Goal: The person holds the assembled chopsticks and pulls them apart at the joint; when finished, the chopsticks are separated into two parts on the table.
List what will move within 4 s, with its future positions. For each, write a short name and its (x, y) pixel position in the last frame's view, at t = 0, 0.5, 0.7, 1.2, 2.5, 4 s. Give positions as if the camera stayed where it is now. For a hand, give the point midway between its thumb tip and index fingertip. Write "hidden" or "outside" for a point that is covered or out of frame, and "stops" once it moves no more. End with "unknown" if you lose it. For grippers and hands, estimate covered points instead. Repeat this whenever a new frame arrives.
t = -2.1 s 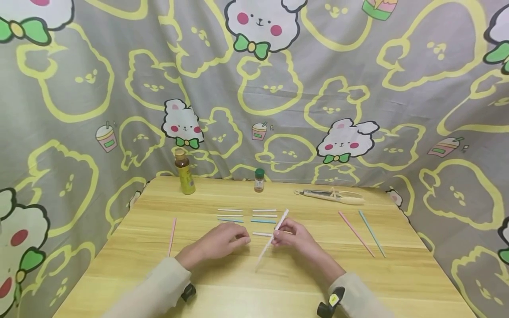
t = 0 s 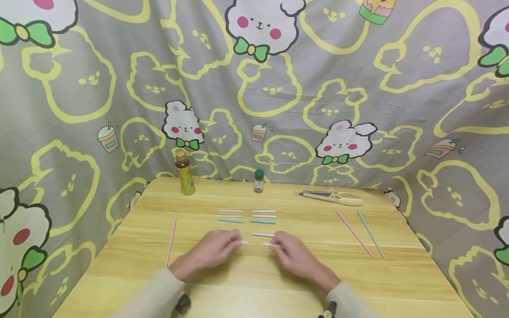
white chopstick half: (274, 246) (288, 236) (280, 241) (262, 241) stops
white chopstick half: (240, 242) (222, 233) (224, 235) stops
left hand: (234, 244) (221, 237) (225, 240) (228, 242) stops
right hand: (274, 250) (287, 239) (277, 243) (259, 243) (283, 227) unknown

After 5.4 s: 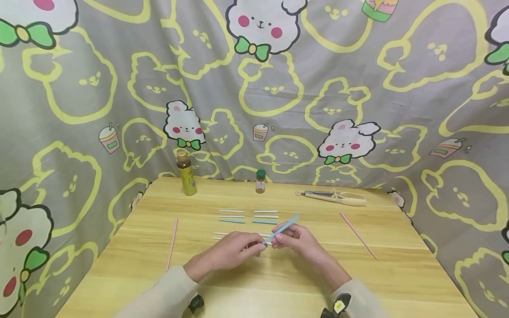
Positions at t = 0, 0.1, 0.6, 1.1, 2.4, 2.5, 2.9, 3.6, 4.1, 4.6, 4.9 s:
blue chopstick half: (285, 226) (284, 228) (277, 244) (271, 244) (266, 224) (265, 225) (264, 228) stops
blue chopstick half: (266, 242) (264, 243) (252, 245) (251, 243) (234, 225) (234, 226) (236, 228) (235, 228) (229, 229) stops
left hand: (264, 250) (263, 252) (258, 252) (259, 247) (232, 226) (232, 228) (236, 230) (234, 230) (206, 222) (175, 229) (178, 230)
right hand: (276, 236) (275, 238) (278, 240) (268, 248) (270, 228) (267, 229) (264, 230) stops

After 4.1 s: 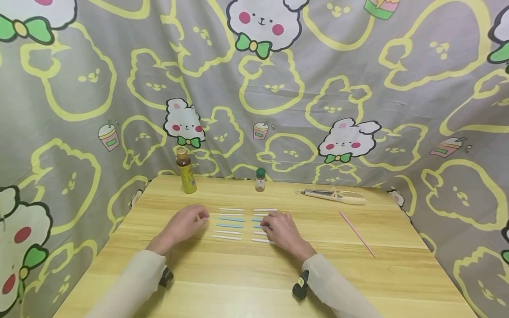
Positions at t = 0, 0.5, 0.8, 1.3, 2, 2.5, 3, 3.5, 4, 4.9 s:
pink chopstick half: (175, 228) (175, 227) (181, 225) (230, 228) (266, 237) (267, 242) (276, 241) (296, 234) (271, 245) (260, 246)
pink chopstick half: hidden (170, 254) (164, 254) (193, 249) (249, 240) (252, 244) (249, 243) (223, 234) (229, 242) (232, 245)
left hand: (206, 220) (174, 227) (178, 228) (227, 230) (252, 242) (255, 245) (247, 245) (221, 234) (227, 243) (228, 246)
right hand: (262, 229) (262, 229) (262, 226) (253, 222) (265, 242) (266, 245) (278, 244) (293, 237) (271, 249) (259, 249)

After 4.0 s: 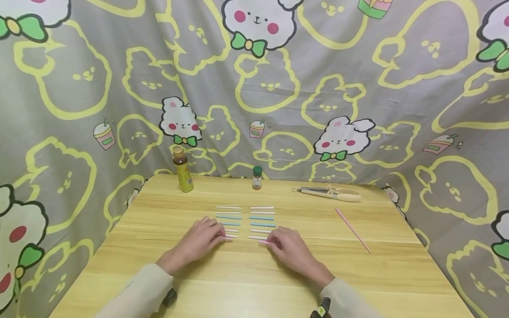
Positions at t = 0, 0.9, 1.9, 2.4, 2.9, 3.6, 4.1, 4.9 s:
pink chopstick half: (267, 242) (257, 244) stops
pink chopstick half: (344, 220) (344, 220) (343, 218) (341, 221) (313, 215) (287, 226) (285, 255) (270, 246)
pink chopstick half: (362, 242) (362, 242) hidden hidden (313, 249) (266, 245) (255, 246) (251, 246)
left hand: (224, 241) (225, 244) (225, 244) (225, 244) (228, 242) (263, 255) (253, 251) (256, 251)
right hand: (267, 246) (256, 247) (343, 224) (351, 230) (311, 229) (274, 240) (275, 250) (264, 251)

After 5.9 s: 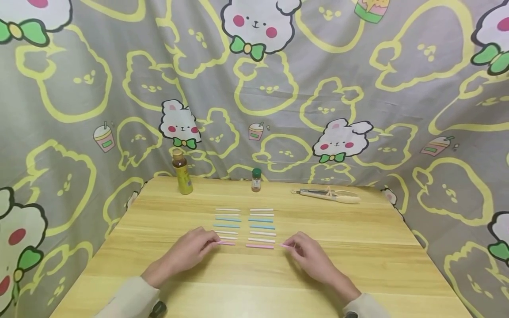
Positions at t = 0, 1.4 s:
pink chopstick half: (289, 247) (254, 254)
pink chopstick half: (216, 243) (225, 251)
right hand: (285, 250) (254, 256)

